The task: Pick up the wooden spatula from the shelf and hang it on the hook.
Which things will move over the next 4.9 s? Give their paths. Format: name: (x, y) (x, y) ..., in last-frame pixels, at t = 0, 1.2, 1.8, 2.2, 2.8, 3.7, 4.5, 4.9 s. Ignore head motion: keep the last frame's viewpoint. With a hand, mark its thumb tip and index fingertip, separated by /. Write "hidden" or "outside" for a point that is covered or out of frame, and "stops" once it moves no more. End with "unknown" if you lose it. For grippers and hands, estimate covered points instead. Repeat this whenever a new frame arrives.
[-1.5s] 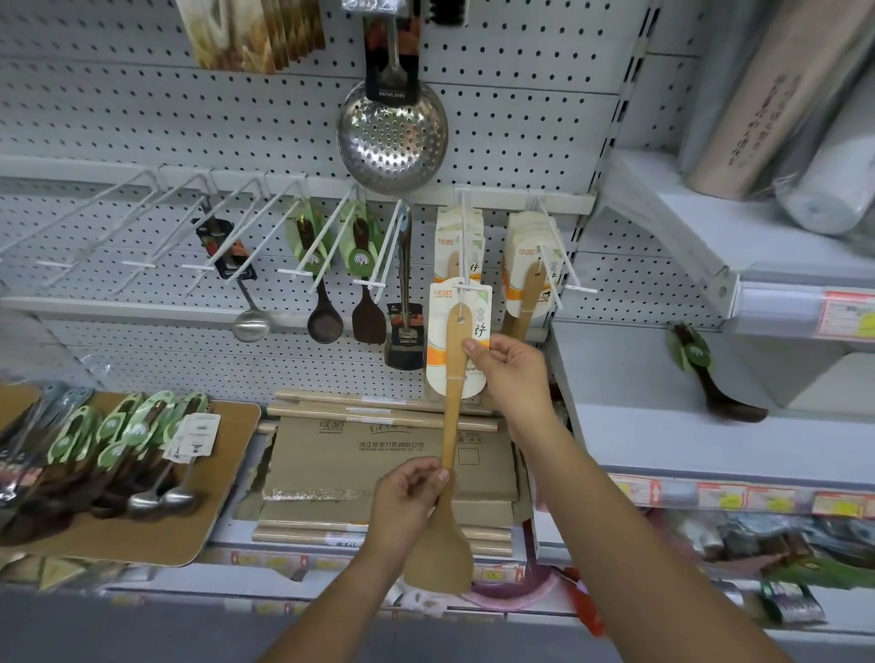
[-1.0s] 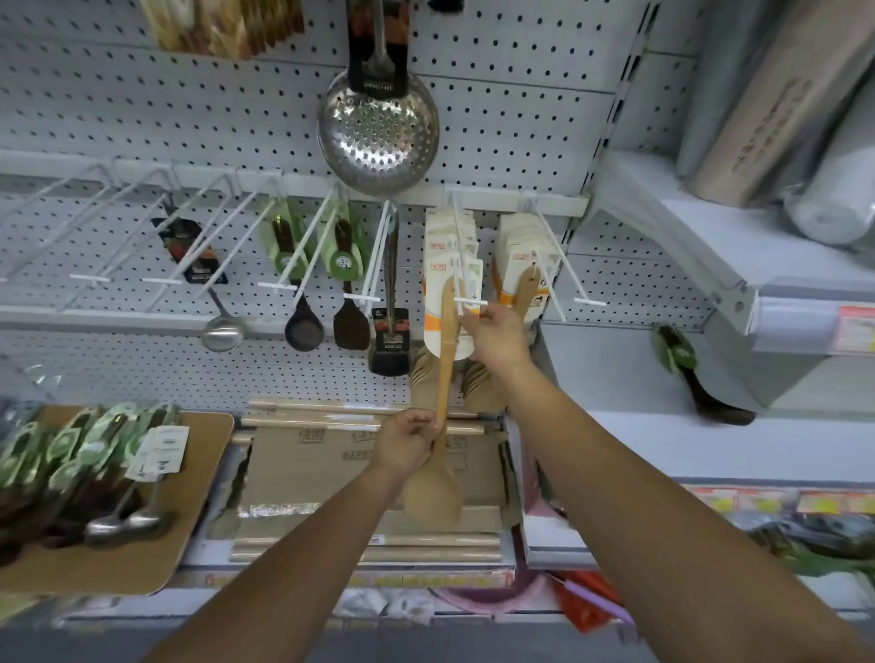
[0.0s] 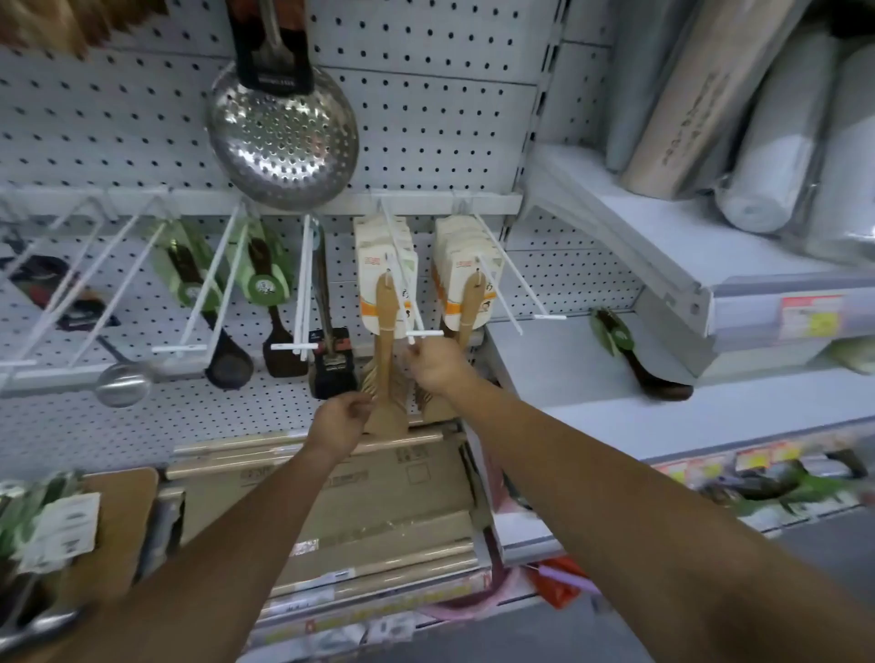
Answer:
left hand: (365, 413)/(374, 408) outside outside unknown
right hand: (402, 350)/(406, 365) outside outside outside outside outside outside outside

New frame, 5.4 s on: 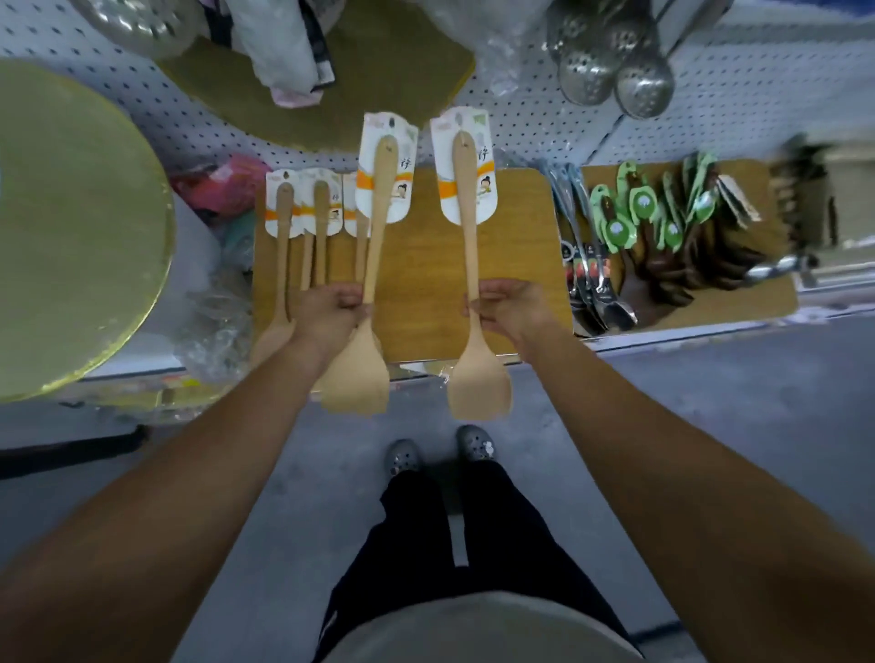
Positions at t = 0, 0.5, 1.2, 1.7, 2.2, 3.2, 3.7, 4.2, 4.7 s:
wooden spatula with card label: (370, 273) (606, 302) outside outside outside outside outside outside outside
wooden spatula with card label: (472, 269) (751, 340) outside outside outside outside outside outside outside
left hand: (373, 307)/(368, 288) (589, 357)/(593, 318) outside outside outside outside outside outside outside
right hand: (474, 311)/(472, 298) (707, 400)/(719, 375) outside outside outside outside outside outside outside

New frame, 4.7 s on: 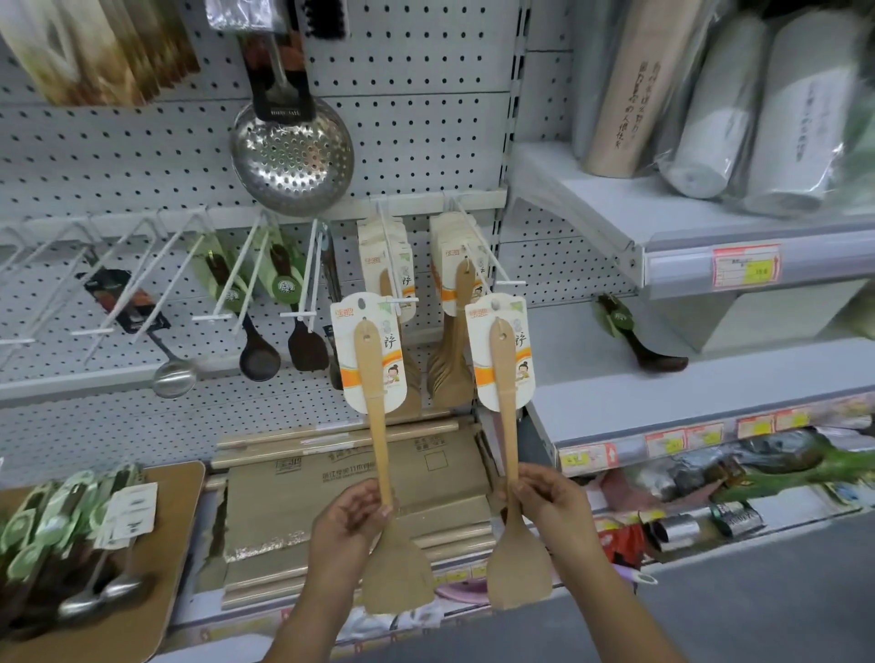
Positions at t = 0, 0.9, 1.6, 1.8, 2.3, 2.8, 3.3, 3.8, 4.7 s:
wooden spatula with card label: (381, 458) (363, 493) (417, 471) (426, 468) (428, 467) (421, 464) (413, 437) (401, 371) (385, 345)
wooden spatula with card label: (510, 454) (476, 359) (461, 322) stops
left hand: (391, 515)/(385, 485) (367, 549)/(360, 522) (420, 530)/(415, 510) (423, 524)/(420, 508) (431, 520)/(427, 506) (425, 518)/(421, 504) (417, 489)/(413, 475) (407, 407)/(407, 398) (295, 431)/(278, 419)
right hand: (519, 488)/(506, 477) (478, 395)/(474, 388) (431, 396)/(425, 379) (432, 399)/(428, 381) (427, 389)/(424, 372) (422, 389)/(419, 374) (413, 363)/(414, 350) (399, 308)/(400, 302) (366, 410)/(381, 401)

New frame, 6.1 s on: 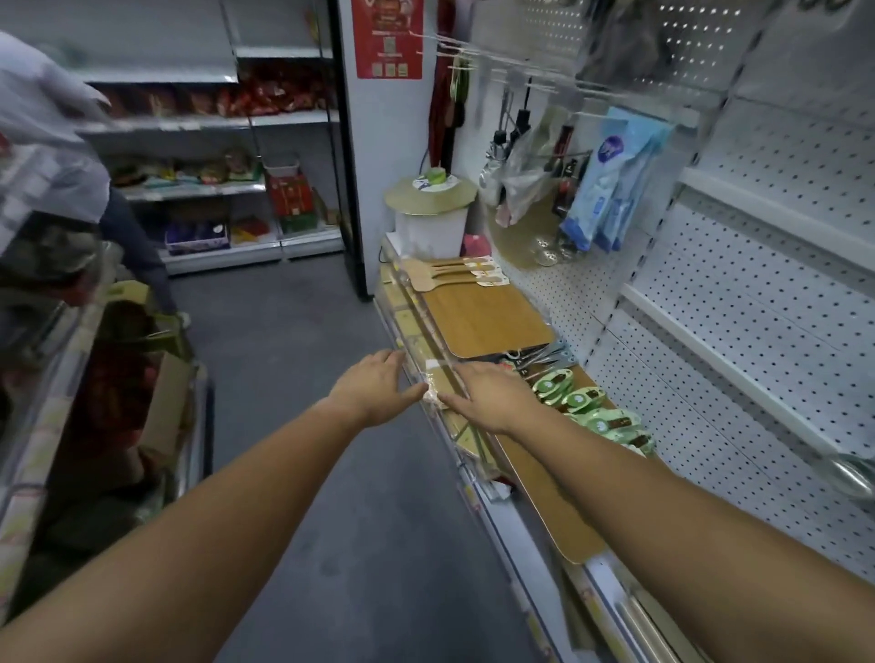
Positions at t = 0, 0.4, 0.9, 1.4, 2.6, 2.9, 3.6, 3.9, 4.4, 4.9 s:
wooden spatula with card label: hidden hidden hidden (449, 269) (449, 269) (450, 268) (445, 256) (442, 255) (448, 246) (429, 274)
wooden spatula with card label: (455, 280) (455, 280) (455, 280) (455, 280) (455, 280) (457, 282) (450, 267) (446, 263) (435, 263) (384, 284)
left hand: (426, 383)/(401, 347) (401, 331)/(380, 309) (401, 263)/(386, 253) (390, 235)/(385, 229) (434, 259)/(437, 261) (443, 264)/(444, 267) (440, 253)/(442, 254) (430, 252)/(435, 254) (426, 242)/(440, 241) (394, 268)/(419, 265)
right hand: (437, 392)/(453, 364) (406, 334)/(423, 318) (406, 264)/(419, 260) (399, 235)/(416, 238) (445, 272)/(449, 280) (453, 280)/(461, 284) (447, 266)/(450, 265) (433, 263)/(443, 265) (420, 265)/(430, 263) (365, 285)/(377, 287)

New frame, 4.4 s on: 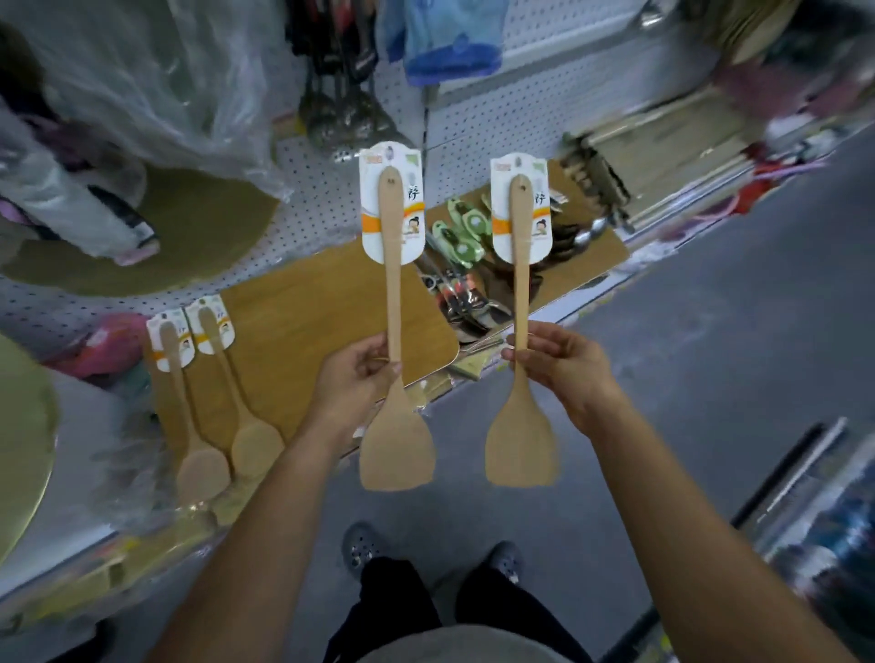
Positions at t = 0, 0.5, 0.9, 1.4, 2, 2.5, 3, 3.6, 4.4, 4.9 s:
wooden spatula with card label: (394, 321) (763, 268) (856, 206) outside outside outside outside outside stops
wooden spatula with card label: (521, 324) outside outside outside outside outside outside outside outside outside
left hand: (399, 368)/(397, 334) (779, 333)/(774, 280) (851, 263)/(860, 222) outside outside outside outside outside stops
right hand: (516, 360)/(515, 335) outside outside outside outside outside outside outside outside outside

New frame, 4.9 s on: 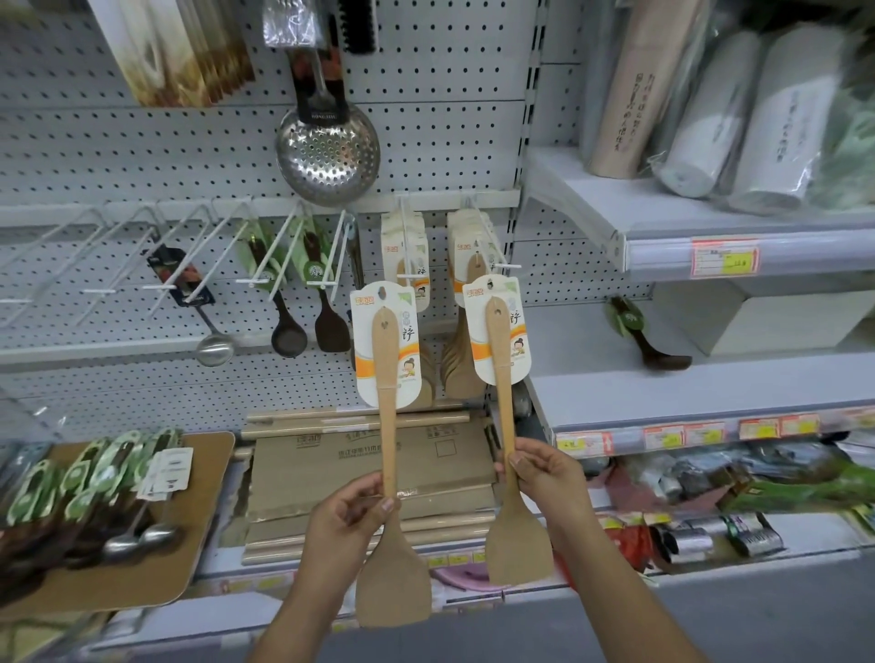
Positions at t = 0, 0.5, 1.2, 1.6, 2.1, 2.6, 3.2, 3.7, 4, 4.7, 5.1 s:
wooden spatula with card label: (388, 458) (401, 450) (394, 446) (392, 452) (396, 460) (410, 471) (418, 466) (412, 448) (415, 434) (414, 357) (411, 342)
wooden spatula with card label: (507, 432) (508, 435) (502, 419) (490, 373) (477, 343) (471, 310) stops
left hand: (392, 505)/(391, 476) (403, 497)/(406, 470) (393, 499)/(395, 471) (392, 506)/(394, 480) (395, 512)/(398, 486) (407, 517)/(410, 494) (419, 513)/(418, 493) (413, 484)/(415, 465) (412, 462)/(418, 450) (414, 384)/(419, 378) (404, 381)/(412, 374)
right hand: (512, 461)/(508, 448) (515, 465)/(509, 451) (508, 449)/(504, 435) (493, 394)/(489, 386) (490, 386)/(483, 388) (434, 369)/(424, 368) (425, 377)/(423, 361) (415, 357)/(415, 347) (417, 345)/(420, 335) (414, 295)/(416, 289) (413, 310)/(417, 318)

